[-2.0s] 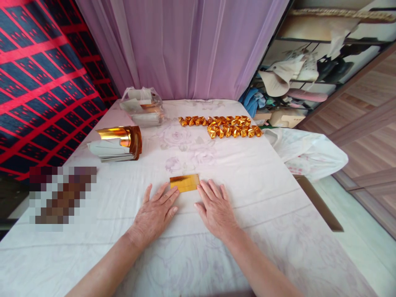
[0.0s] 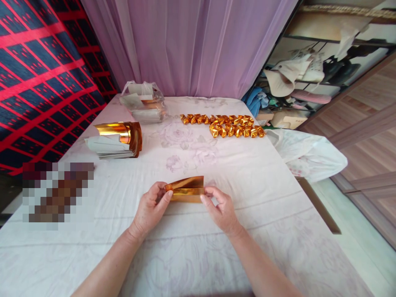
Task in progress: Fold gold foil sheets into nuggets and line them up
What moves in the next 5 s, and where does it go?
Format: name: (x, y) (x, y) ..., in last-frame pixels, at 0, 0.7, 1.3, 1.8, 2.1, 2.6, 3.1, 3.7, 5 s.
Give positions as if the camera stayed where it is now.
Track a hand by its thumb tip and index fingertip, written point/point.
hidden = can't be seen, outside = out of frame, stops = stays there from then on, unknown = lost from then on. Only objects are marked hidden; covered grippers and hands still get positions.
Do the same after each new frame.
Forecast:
gold foil sheet with white backing: (186, 190) (192, 189) (192, 189) (192, 188) (191, 187) (191, 182) stops
left hand: (171, 191)/(169, 190) (188, 208)/(192, 193) (189, 209)/(190, 194) (187, 204)/(190, 193) (189, 204)/(190, 193) (185, 196)/(188, 183) (185, 201)/(190, 190) (199, 217)/(197, 195) (200, 218)/(199, 194)
right hand: (203, 194)/(200, 195) (207, 186)/(206, 189) (216, 206)/(203, 186) (203, 208)/(201, 187) (203, 201)/(202, 188) (204, 190)/(202, 191) (203, 186)/(204, 191) (204, 186)/(204, 189) (204, 185)/(206, 187)

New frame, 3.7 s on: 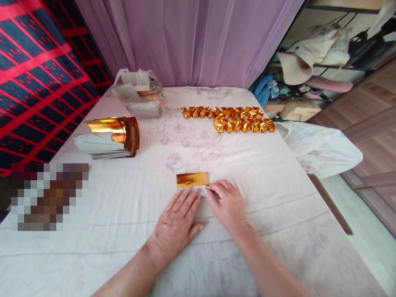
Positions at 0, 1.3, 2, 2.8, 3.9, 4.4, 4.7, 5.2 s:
right hand: (207, 189)/(207, 191) (207, 188)/(209, 189) (209, 194)/(206, 188) (209, 196)/(205, 188) (209, 196)/(205, 188) (209, 196)/(205, 188) (209, 193)/(205, 188) (207, 192)/(206, 189)

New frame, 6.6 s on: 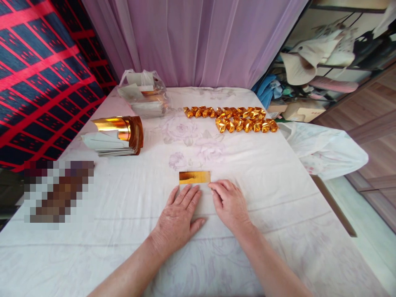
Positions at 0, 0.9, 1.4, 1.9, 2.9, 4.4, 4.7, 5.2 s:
left hand: (204, 219)/(201, 192) (206, 219)/(202, 192) (204, 218)/(205, 194) (205, 219)/(204, 194) (202, 218)/(200, 196) (186, 213)/(184, 199) (184, 211)/(183, 199) (183, 211)/(184, 201)
right hand: (214, 191)/(207, 186) (209, 189)/(203, 185) (209, 190)/(201, 185) (209, 190)/(201, 186) (209, 190)/(202, 187) (209, 190)/(202, 188) (209, 190)/(202, 189) (197, 192)/(202, 191)

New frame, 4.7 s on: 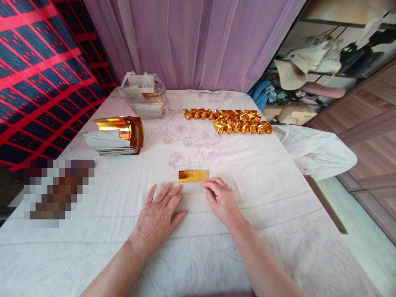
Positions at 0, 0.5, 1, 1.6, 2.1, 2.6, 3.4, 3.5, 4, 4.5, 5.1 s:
left hand: (183, 209)/(182, 198) (183, 208)/(183, 199) (183, 207)/(183, 199) (182, 208)/(182, 198) (182, 207)/(184, 195) (189, 208)/(190, 195) (192, 208)/(193, 193) (192, 208)/(193, 193) (185, 207)/(186, 195) stops
right hand: (207, 188)/(201, 187) (196, 191)/(201, 189) (206, 191)/(202, 191) (214, 193)/(205, 194) (209, 191)/(203, 190) (208, 191)/(202, 190) (208, 191)/(202, 190) (208, 191)/(202, 190) (208, 191)/(202, 190) (209, 191)/(202, 190) (204, 190)/(202, 191)

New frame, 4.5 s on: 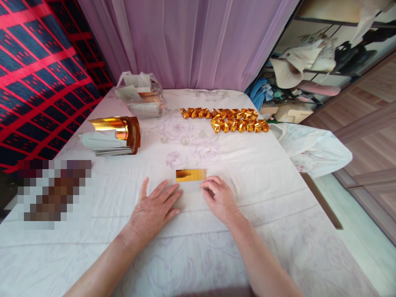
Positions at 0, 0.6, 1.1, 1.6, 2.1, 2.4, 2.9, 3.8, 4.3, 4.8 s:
left hand: (179, 208)/(182, 193) (180, 206)/(183, 194) (177, 205)/(180, 195) (181, 204)/(183, 195) (180, 205)/(184, 194) (180, 204)/(184, 195) (180, 204)/(186, 194) (190, 205)/(195, 193) (182, 204)/(183, 196) (178, 198)/(181, 190)
right hand: (206, 190)/(200, 189) (202, 189)/(200, 190) (205, 188)/(199, 189) (199, 188)/(199, 188) (208, 188)/(199, 188) (205, 193)/(195, 189) (203, 199)/(194, 193) (215, 196)/(206, 193) (215, 195)/(206, 193) (210, 187)/(209, 176)

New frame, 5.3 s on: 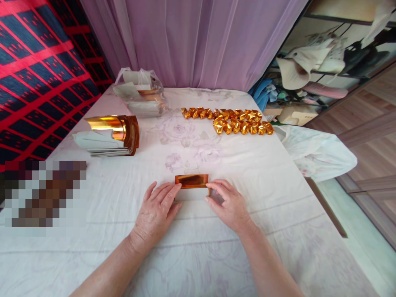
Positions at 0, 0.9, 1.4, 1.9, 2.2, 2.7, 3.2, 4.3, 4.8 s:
gold foil sheet with white backing: (192, 185) (191, 188) (191, 188) (190, 186) (192, 191) (192, 197) (195, 198) stops
left hand: (177, 201)/(181, 185) (177, 201)/(180, 188) (176, 201)/(178, 184) (175, 201)/(180, 190) (174, 199)/(178, 194) (171, 198)/(174, 197) (176, 199)/(178, 193) (186, 213)/(189, 197) (188, 218)/(189, 198)
right hand: (210, 195)/(206, 186) (207, 198)/(203, 188) (208, 198)/(207, 199) (215, 196)/(210, 195) (215, 194)/(214, 193) (211, 200)/(212, 191) (209, 192)/(209, 189) (209, 190)/(206, 187) (212, 188)/(209, 180)

